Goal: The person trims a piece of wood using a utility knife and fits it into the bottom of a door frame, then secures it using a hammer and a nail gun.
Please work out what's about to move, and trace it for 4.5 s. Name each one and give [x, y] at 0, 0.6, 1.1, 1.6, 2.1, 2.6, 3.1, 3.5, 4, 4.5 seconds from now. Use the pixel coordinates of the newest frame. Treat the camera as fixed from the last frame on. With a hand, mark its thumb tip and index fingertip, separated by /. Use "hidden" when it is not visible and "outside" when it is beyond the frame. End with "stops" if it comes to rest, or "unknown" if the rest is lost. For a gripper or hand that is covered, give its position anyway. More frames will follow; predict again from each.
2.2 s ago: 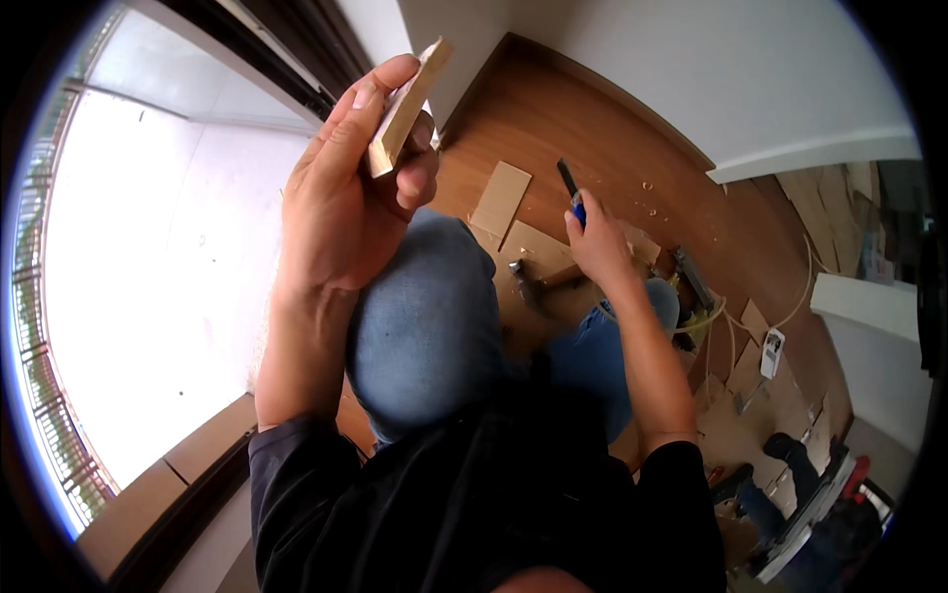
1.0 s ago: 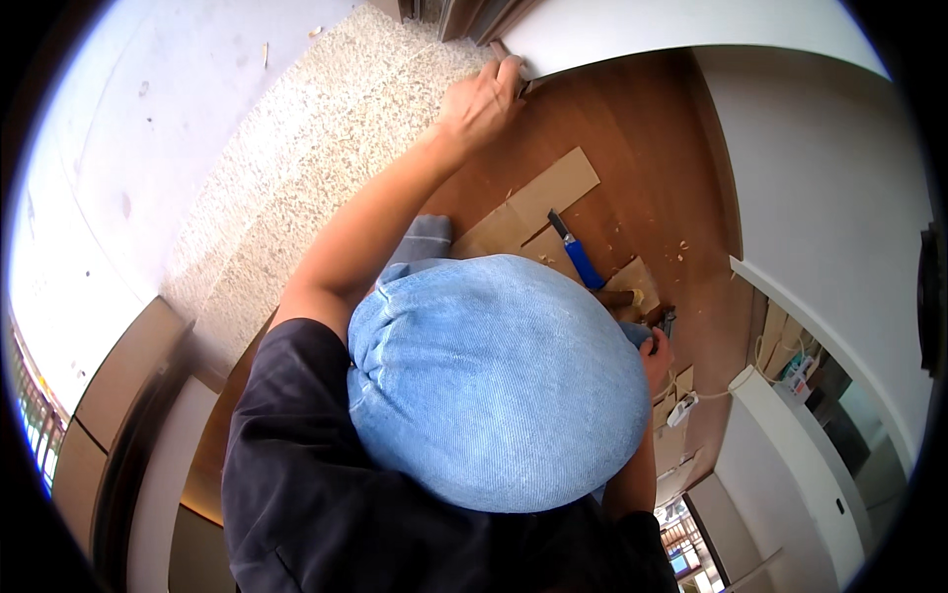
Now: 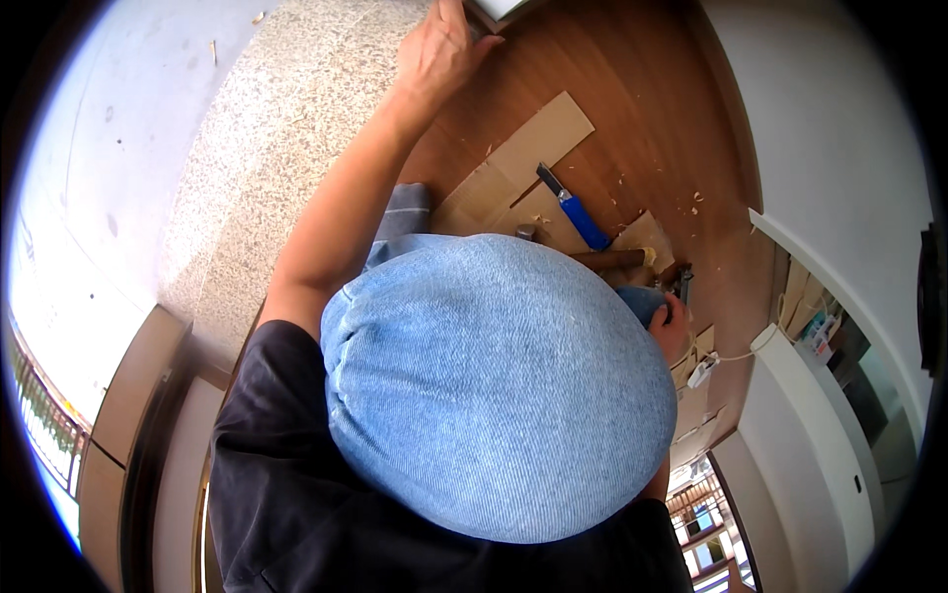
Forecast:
short wooden trim piece: [480, 18] [481, 25] [466, 15] [446, 16] [441, 16] [463, 12] stops
claw hammer with wooden handle: [595, 261] [595, 261] [595, 261] [595, 261] [595, 261] [579, 259] [501, 162] [479, 101] [475, 95] [469, 104]
left hand: [497, 37]/outside [478, 16]/[462, 17] [458, 6]/[458, 27] [455, 9]/[444, 24] [446, 7]/[437, 24] [465, 7]/[457, 26] [473, 11]/[454, 31] [477, 14]/[451, 26] [472, 11]/[445, 25] [470, 12]/[442, 25]
right hand: [663, 308]/[668, 295] [662, 309]/[666, 295] [659, 306]/[663, 292] [659, 310]/[662, 295] [655, 307]/[661, 291] [555, 266]/[557, 258] [472, 181]/[488, 152] [455, 112]/[471, 99] [461, 105]/[470, 92] [451, 111]/[464, 94]

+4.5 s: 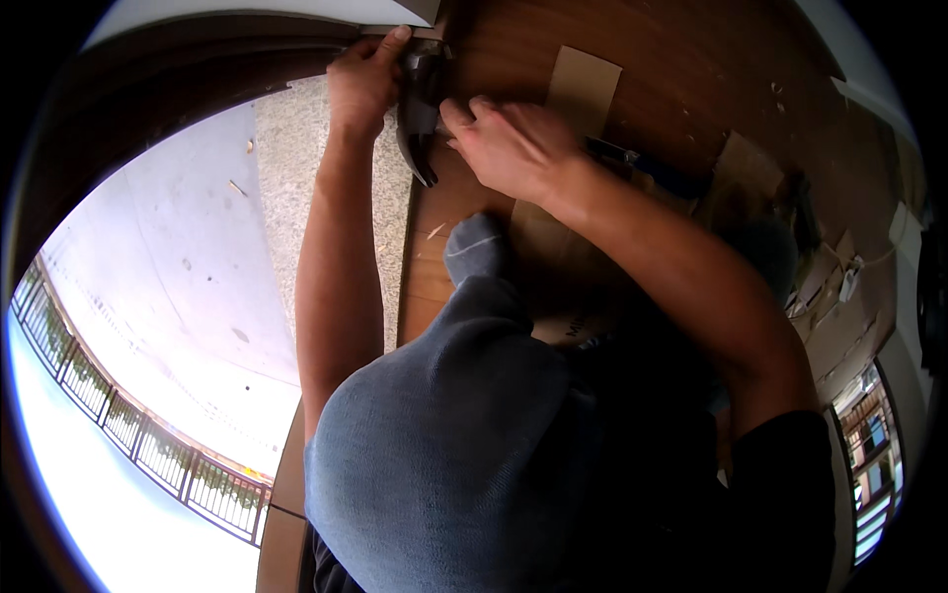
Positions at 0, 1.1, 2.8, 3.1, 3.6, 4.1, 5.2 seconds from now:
claw hammer with wooden handle: [465, 127] [468, 117] [628, 230] stops
yellow and silver nail gun: [800, 212] [800, 212] [800, 212] [796, 217] [846, 219] [454, 177] [456, 127]
left hand: [410, 31]/[401, 56] [409, 31]/[399, 60] [398, 32]/[388, 51] [398, 30]/[387, 53] [414, 25]/[413, 49] [427, 22]/[430, 46] [427, 23]/[420, 45]
right hand: [460, 136]/[464, 111] [464, 130]/[468, 104] [785, 251]/[764, 248] [790, 229]/[773, 217] [863, 216]/[852, 194] [520, 222]/[503, 142] [488, 172]/[483, 113]

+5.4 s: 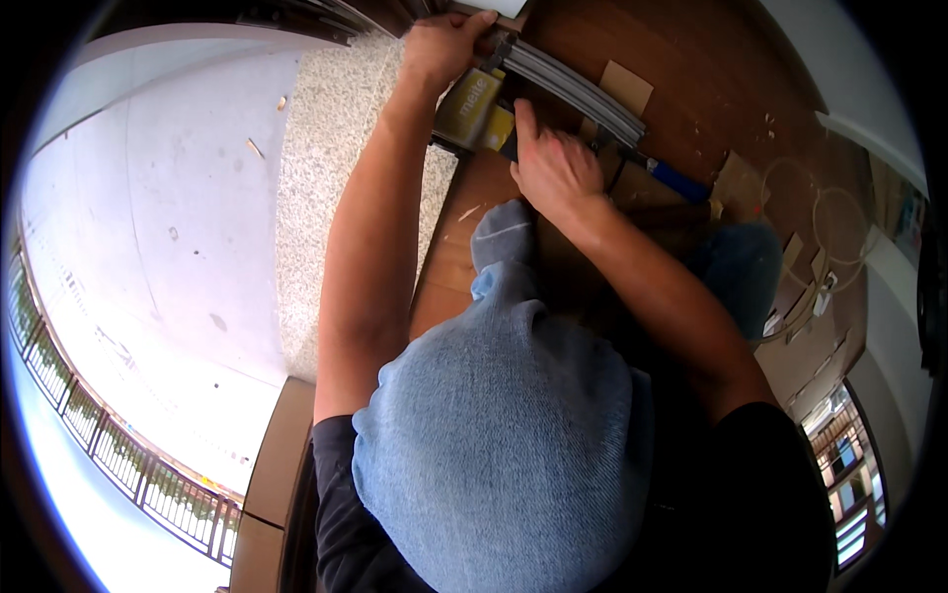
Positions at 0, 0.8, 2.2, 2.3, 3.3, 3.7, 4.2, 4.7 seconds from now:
yellow and silver nail gun: [526, 108] [525, 105] [778, 280] [771, 287] hidden hidden hidden hidden
left hand: [497, 18]/[478, 37] [491, 17]/[481, 39] [484, 77]/[471, 71] [482, 77]/[467, 69] [492, 76]/[490, 49] [507, 57]/[502, 47] stops
right hand: [522, 164]/[530, 110] [515, 164]/[527, 114] [755, 288]/[773, 291] [751, 288]/[768, 291] [771, 238]/[782, 223] [769, 238]/[776, 221] stops

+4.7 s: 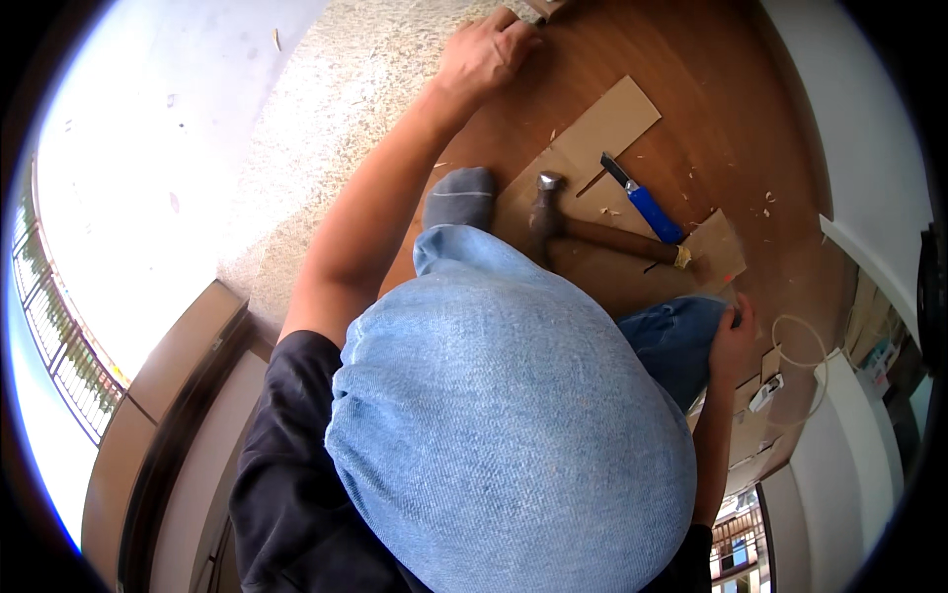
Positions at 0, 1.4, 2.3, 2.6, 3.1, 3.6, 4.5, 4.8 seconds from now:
left hand: [532, 42]/[531, 31] [415, 129]/[424, 115] [403, 200]/[406, 185] [407, 202]/[410, 189] [405, 198]/[410, 186] [414, 194]/[418, 178] stops
right hand: [731, 308]/[741, 296] [527, 69]/[533, 69] [554, 26]/[560, 31] [558, 25]/[565, 31] [556, 25]/[564, 32] [554, 24]/[561, 33] [556, 23]/[568, 29] [558, 20]/[570, 26]

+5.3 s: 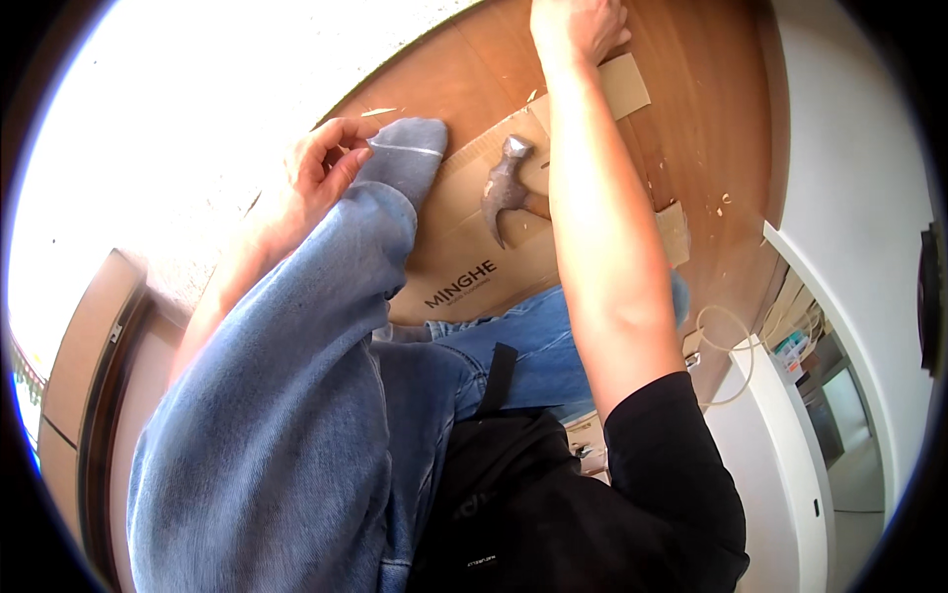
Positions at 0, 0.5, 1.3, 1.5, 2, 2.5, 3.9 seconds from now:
left hand: [364, 152]/[372, 135] [369, 150]/[376, 131] [359, 153]/[365, 137] [358, 155]/[362, 140] [354, 146]/[371, 126] [525, 33]/outside [580, 15]/outside
right hand: outside outside outside outside [595, 36]/[600, 35] [656, 92]/[653, 86] [634, 104]/[632, 101]

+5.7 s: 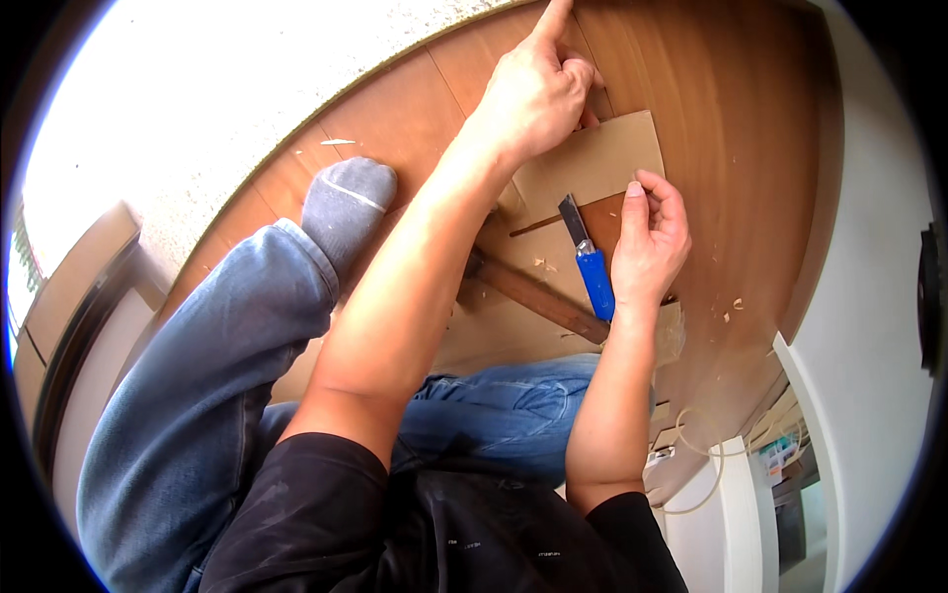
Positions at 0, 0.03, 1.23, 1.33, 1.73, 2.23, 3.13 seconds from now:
left hand: [571, 63]/[559, 3] [570, 65]/[557, 6] [564, 60]/[540, 14] [576, 58]/[552, 13] [614, 68]/[597, 31] [599, 31]/[601, 5] [557, 45]/[535, 6]
right hand: [634, 184]/[637, 177] [633, 183]/[635, 176] [634, 182]/[638, 175] [634, 182]/[638, 175] [639, 182]/[642, 174] [641, 181]/[646, 175] [610, 231]/[620, 233]

